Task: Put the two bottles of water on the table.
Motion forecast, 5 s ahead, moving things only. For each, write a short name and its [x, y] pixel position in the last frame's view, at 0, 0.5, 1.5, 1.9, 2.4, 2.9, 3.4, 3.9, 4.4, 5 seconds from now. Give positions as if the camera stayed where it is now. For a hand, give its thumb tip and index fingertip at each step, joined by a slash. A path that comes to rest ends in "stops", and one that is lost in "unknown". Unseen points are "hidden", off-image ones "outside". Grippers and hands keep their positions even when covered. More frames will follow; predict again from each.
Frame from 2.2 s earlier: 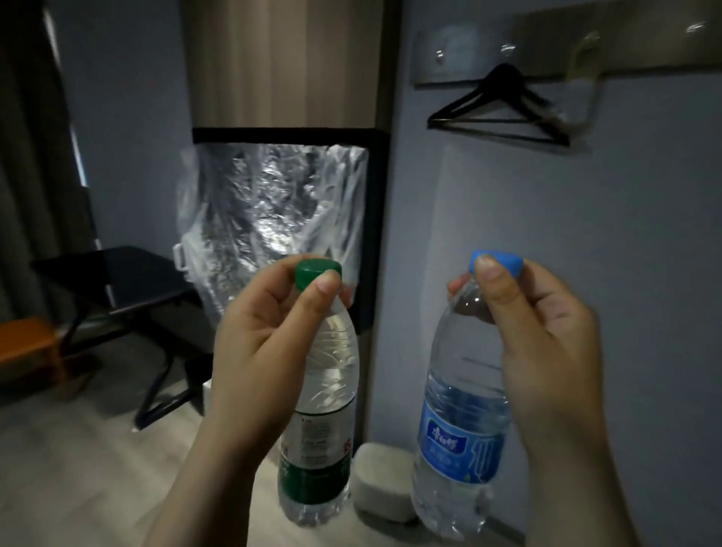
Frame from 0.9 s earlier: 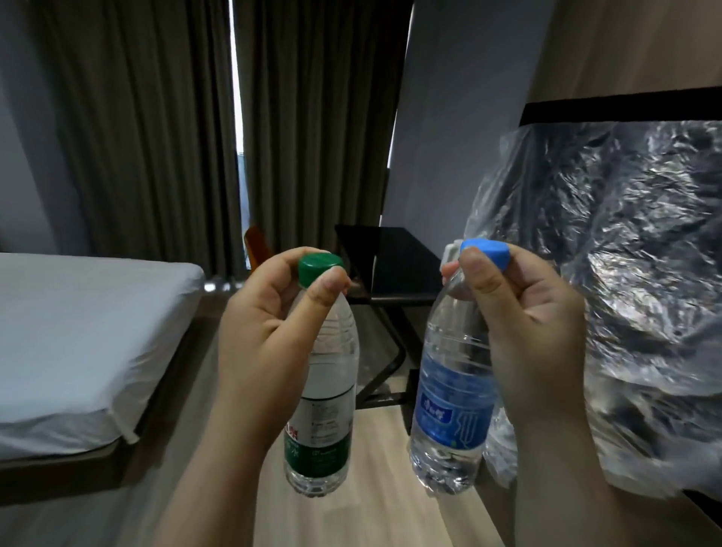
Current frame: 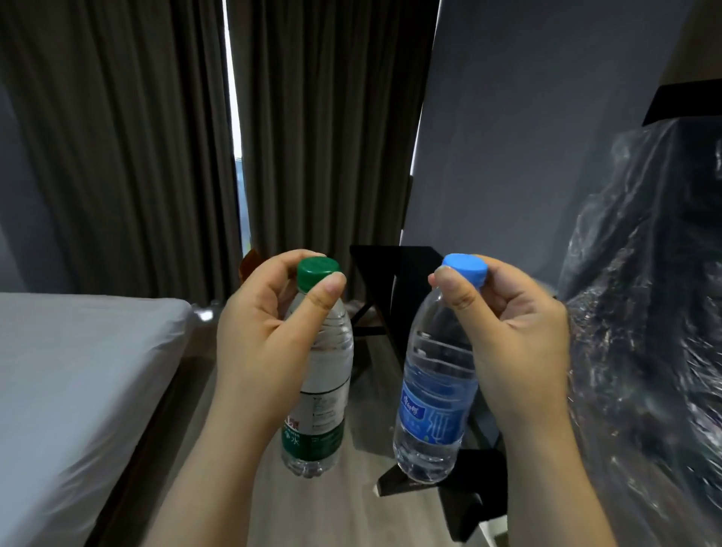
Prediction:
green-capped water bottle: [318, 374] [326, 256] [345, 207] [356, 213] [360, 214] [380, 223] [387, 228] [383, 229] stops
blue-capped water bottle: [440, 374] [392, 278] [383, 235] [388, 240] [388, 244] [402, 255] [407, 257] [402, 256] [398, 252] [395, 258]
left hand: [340, 275]/[335, 263] [338, 218]/[338, 214] [355, 202]/[355, 199] [366, 216]/[366, 211] [370, 225]/[371, 218] [384, 235]/[385, 229] [389, 240]/[391, 234] [385, 240]/[387, 235] stops
right hand: [444, 272]/[444, 261] [386, 215]/[390, 209] [377, 203]/[383, 203] [384, 213]/[389, 213] [387, 225]/[390, 222] [401, 238]/[405, 234] [407, 243]/[411, 236] [402, 241]/[406, 237] [397, 239]/[400, 233] [394, 244]/[398, 240]

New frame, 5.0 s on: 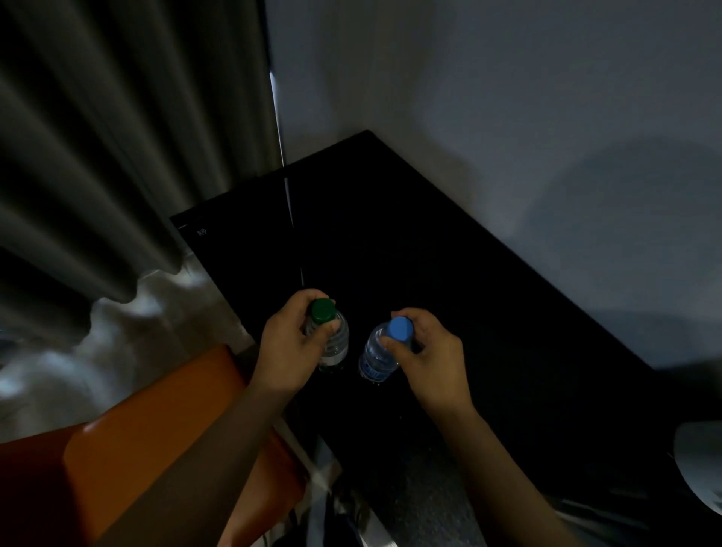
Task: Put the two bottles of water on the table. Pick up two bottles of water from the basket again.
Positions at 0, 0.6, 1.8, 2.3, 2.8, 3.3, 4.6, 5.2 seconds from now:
green-capped water bottle: [329, 335] [325, 347] outside hidden hidden hidden hidden hidden
left hand: [332, 319]/[330, 302] [335, 324]/[330, 296] outside unknown
right hand: [386, 340]/[393, 315] [411, 419]/[420, 398] outside unknown

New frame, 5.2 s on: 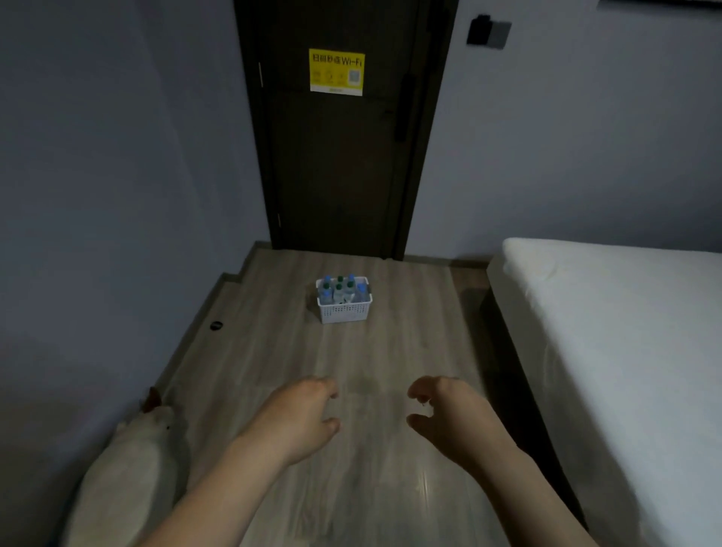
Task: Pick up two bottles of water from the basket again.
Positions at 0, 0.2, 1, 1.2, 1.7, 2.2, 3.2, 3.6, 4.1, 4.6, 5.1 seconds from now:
green-capped water bottle: hidden hidden [339, 296] [339, 296] [339, 296] [339, 296] [339, 296] [339, 296] [339, 295] [339, 295] [340, 278]
blue-capped water bottle: hidden hidden [362, 296] [362, 296] [362, 296] [362, 296] [362, 296] [362, 296] [361, 296] [360, 296] [361, 274]
left hand: [341, 415]/[337, 395] [352, 365]/[350, 350] [355, 238]/[351, 235] [366, 222]/[362, 218] [365, 205]/[360, 206] [354, 204]/[349, 204] [348, 276]/[345, 275] [343, 284]/[339, 279] [343, 289]/[340, 283] [342, 287]/[341, 287] [343, 264]/[340, 268]
right hand: [404, 415]/[402, 387] [406, 363]/[405, 345] [387, 237]/[387, 231] [394, 220]/[393, 215] [393, 202]/[390, 201] [377, 202]/[376, 202] [363, 275]/[360, 272] [360, 286]/[357, 281] [360, 293]/[358, 289] [359, 292]/[357, 288] [361, 267]/[360, 264]

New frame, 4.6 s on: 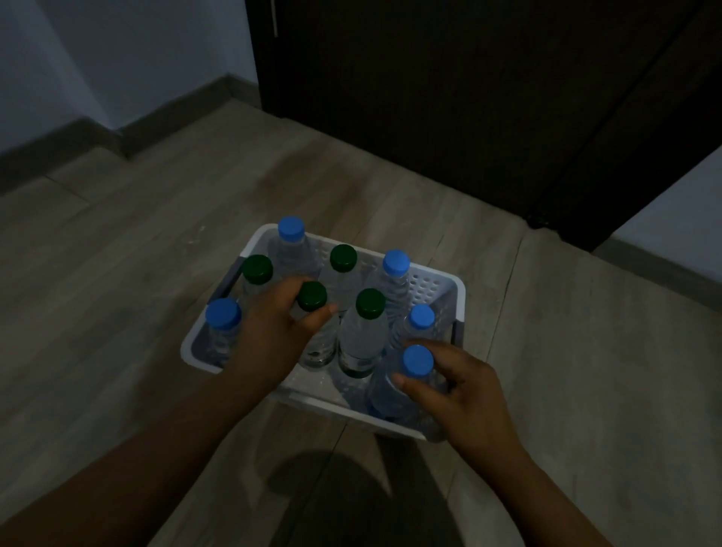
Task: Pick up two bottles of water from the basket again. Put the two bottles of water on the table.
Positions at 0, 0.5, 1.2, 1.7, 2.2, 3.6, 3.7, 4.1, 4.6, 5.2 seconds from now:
green-capped water bottle: [317, 327] [317, 266] hidden hidden hidden hidden hidden hidden hidden hidden
blue-capped water bottle: [402, 386] [450, 291] hidden hidden hidden hidden hidden hidden hidden hidden
left hand: [331, 305]/[322, 302] [346, 187]/[326, 208] unknown
right hand: [399, 376]/[396, 346] [473, 252]/[467, 225] unknown

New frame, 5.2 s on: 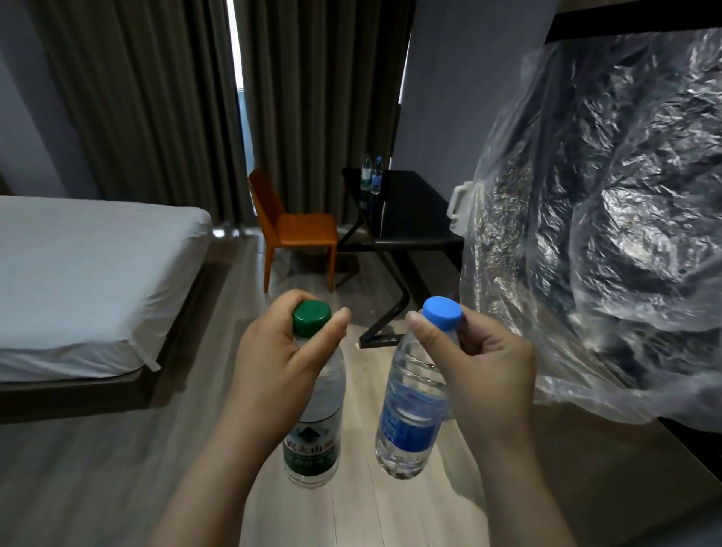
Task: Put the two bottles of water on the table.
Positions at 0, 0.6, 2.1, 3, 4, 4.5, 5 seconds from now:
green-capped water bottle: [315, 398] [351, 232] [317, 144] [323, 134] [360, 150] [366, 161] [368, 162]
blue-capped water bottle: [416, 391] [402, 228] [339, 138] [343, 137] [376, 149] stops
left hand: [349, 312]/[336, 323] [365, 188]/[356, 202] [325, 127]/[321, 134] [333, 124]/[328, 128] [366, 147]/[366, 146] [371, 160]/[371, 159] [372, 161]/[372, 161]
right hand: [419, 321]/[422, 303] [396, 194]/[401, 188] [338, 127]/[341, 122] [344, 128]/[350, 129] [376, 146]/[380, 144] [381, 150]/[384, 146] [380, 155]/[382, 146]

